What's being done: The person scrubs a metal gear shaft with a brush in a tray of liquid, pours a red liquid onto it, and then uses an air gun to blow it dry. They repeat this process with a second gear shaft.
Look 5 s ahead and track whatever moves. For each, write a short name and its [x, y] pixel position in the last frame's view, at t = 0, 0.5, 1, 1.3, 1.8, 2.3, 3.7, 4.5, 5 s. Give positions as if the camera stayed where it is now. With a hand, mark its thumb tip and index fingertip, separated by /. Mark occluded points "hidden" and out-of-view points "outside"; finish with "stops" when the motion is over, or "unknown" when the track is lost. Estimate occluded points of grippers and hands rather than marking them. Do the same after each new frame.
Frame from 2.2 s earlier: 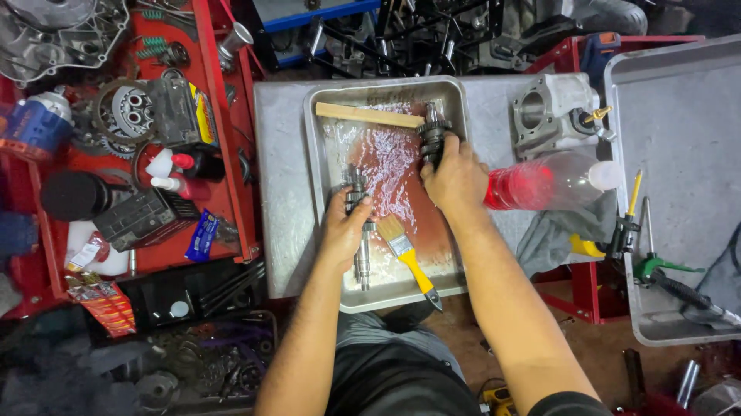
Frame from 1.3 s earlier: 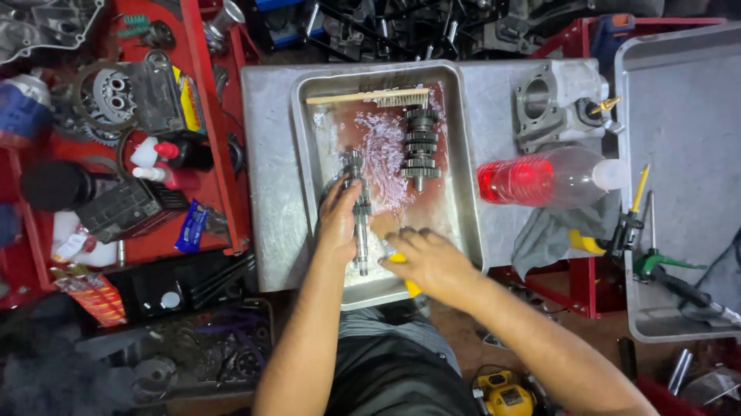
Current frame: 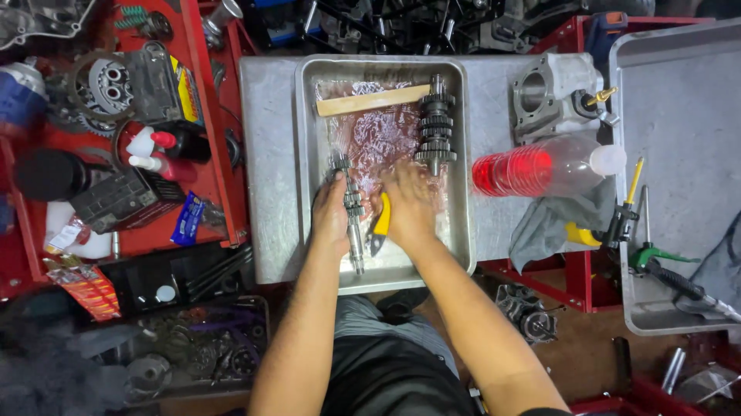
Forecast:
slim metal gear shaft: [351, 209] [355, 208] [356, 201] [355, 192] [349, 184] [358, 204] [361, 209] [368, 202] [362, 208]
yellow-handled paintbrush: [382, 214] [406, 211] [417, 202] [404, 219] [412, 243] [387, 191] [413, 193] [395, 190] [389, 185]
left hand: [340, 171]/[349, 181] [331, 176]/[339, 181] [341, 166]/[353, 177] [355, 168]/[345, 162] [335, 157]/[342, 162] [332, 170]/[353, 181] [344, 168]/[352, 183] [355, 168]/[362, 172] [352, 171]/[361, 184]
right hand: [373, 199]/[383, 173] [378, 211]/[380, 197] [399, 202]/[405, 189] [385, 218]/[391, 209] [383, 244]/[387, 239] [378, 197]/[381, 184] [400, 195]/[401, 184] [380, 194]/[375, 180] [380, 188]/[375, 184]

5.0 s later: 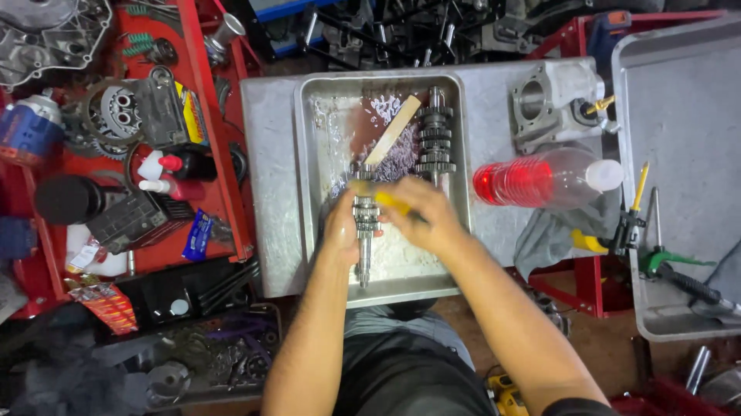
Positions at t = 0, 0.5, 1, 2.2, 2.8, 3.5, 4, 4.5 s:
slim metal gear shaft: [365, 221] [359, 204] [352, 203] [359, 204] [365, 205] [343, 195] [338, 185] [600, 230]
yellow-handled paintbrush: [389, 200] [403, 225] [410, 237] [416, 178] [396, 215] [406, 232] [417, 268] [417, 268]
left hand: [353, 185]/[363, 197] [348, 180]/[356, 185] [337, 172]/[350, 178] [350, 178]/[360, 182] [349, 173]/[367, 190] [320, 175]/[353, 173] [312, 165]/[346, 164] [603, 218]/[619, 197]
right hand: [378, 206]/[373, 201] [384, 228]/[387, 221] [399, 238]/[396, 234] [402, 182]/[410, 170] [381, 219]/[385, 201] [400, 244]/[399, 222] [537, 302]/[528, 285] [677, 278]/[672, 249]

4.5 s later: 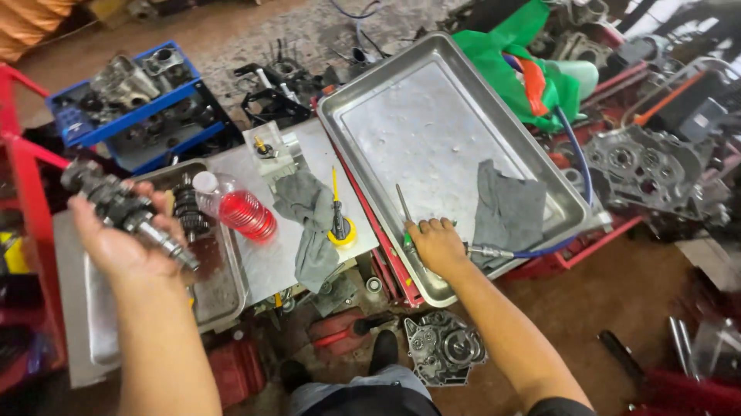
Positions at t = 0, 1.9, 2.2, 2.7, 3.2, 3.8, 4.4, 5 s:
slim metal gear shaft: [127, 213] [155, 392] outside outside outside outside outside outside
green air blow gun: [411, 235] hidden outside outside outside outside outside outside
left hand: [74, 201]/[129, 189] outside/[124, 375] outside outside outside outside outside outside

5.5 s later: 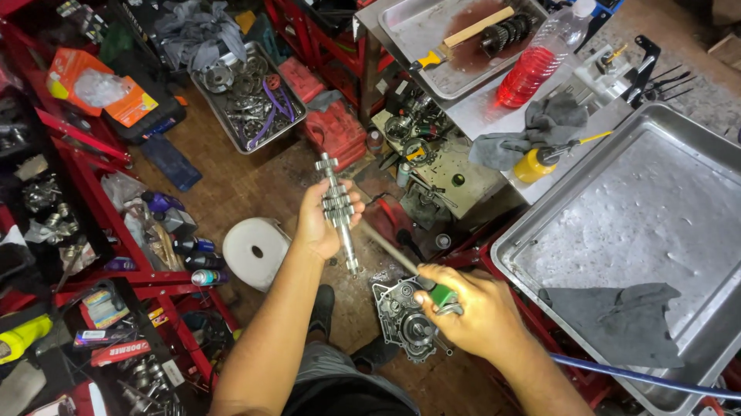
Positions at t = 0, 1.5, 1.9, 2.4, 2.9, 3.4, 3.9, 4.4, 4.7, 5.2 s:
slim metal gear shaft: [338, 211] [352, 228] [348, 236] [331, 228] [331, 222] [339, 224] [339, 219] [331, 214] [360, 212] [357, 232]
green air blow gun: [439, 294] [468, 271] [483, 268] [458, 279] [465, 280] [453, 294] [467, 285] [477, 268] [479, 285] [445, 298]
left hand: [328, 181]/[350, 186] [349, 203]/[367, 202] [355, 209]/[365, 204] [323, 190]/[349, 190] [352, 219]/[354, 227] [378, 244]/[368, 244] [373, 234]/[375, 232] [365, 223]/[382, 209] [360, 229]/[370, 203] [351, 199]/[361, 202]
right hand: [420, 298]/[420, 272] [444, 279]/[447, 252] [455, 285]/[452, 255] [438, 297]/[434, 269] [443, 290]/[439, 266] [433, 301]/[426, 277] [444, 302]/[438, 278] [453, 286]/[449, 268] [455, 296]/[451, 273] [432, 305]/[430, 283]

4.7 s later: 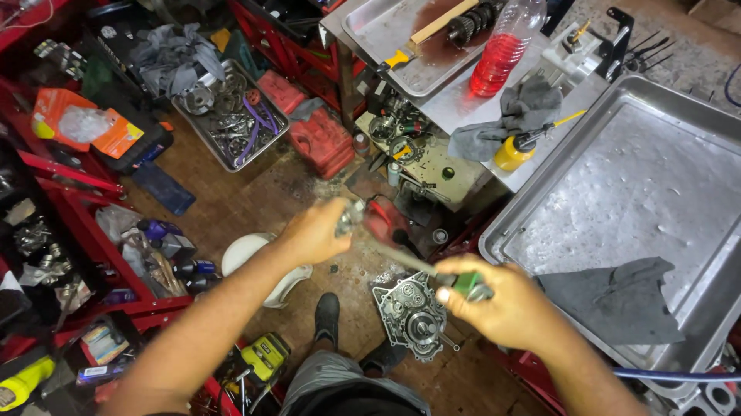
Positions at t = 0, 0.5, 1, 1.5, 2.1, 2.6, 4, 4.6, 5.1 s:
slim metal gear shaft: [345, 220] [347, 239] [324, 229] [339, 233] [344, 228] [362, 243] [356, 233] [363, 226] [366, 236]
green air blow gun: [465, 283] [434, 299] [429, 321] [433, 299] [447, 287] [452, 283] [459, 303] [471, 296] [467, 309]
left hand: [346, 237]/[355, 210] [337, 207]/[347, 209] [302, 207]/[325, 206] [324, 209]/[345, 208] [330, 206]/[357, 202] [350, 214]/[379, 213] [346, 211]/[370, 209] [347, 201]/[371, 204] [349, 206]/[377, 209]
right hand: [443, 297]/[437, 274] [422, 308]/[419, 285] [413, 324]/[411, 302] [419, 300]/[417, 279] [429, 295]/[426, 274] [436, 289]/[434, 264] [439, 304]/[437, 280] [448, 303]/[445, 279] [451, 314]/[445, 290]

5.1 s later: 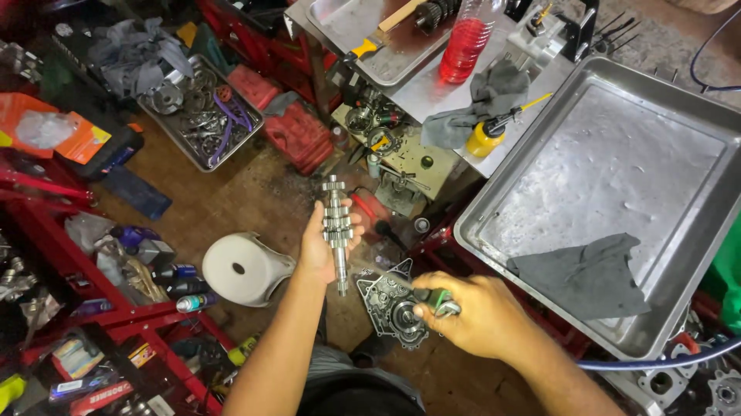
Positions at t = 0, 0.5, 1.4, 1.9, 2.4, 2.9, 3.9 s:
slim metal gear shaft: [338, 232] [344, 239] [343, 254] [342, 233] [330, 234] [353, 244] [423, 206]
green air blow gun: [437, 299] [446, 297] [459, 281] [451, 311] [453, 322] [462, 330] [559, 318]
left hand: [318, 202]/[348, 204] [323, 208]/[354, 212] [340, 229]/[352, 221] [321, 205]/[347, 199] [316, 211]/[341, 202] [341, 219]/[368, 215] [434, 181]/[448, 200]
right hand: [421, 305]/[415, 281] [429, 305]/[424, 279] [441, 290]/[439, 263] [434, 323]/[430, 296] [434, 332]/[431, 306] [449, 340]/[447, 318] [546, 303]/[556, 286]

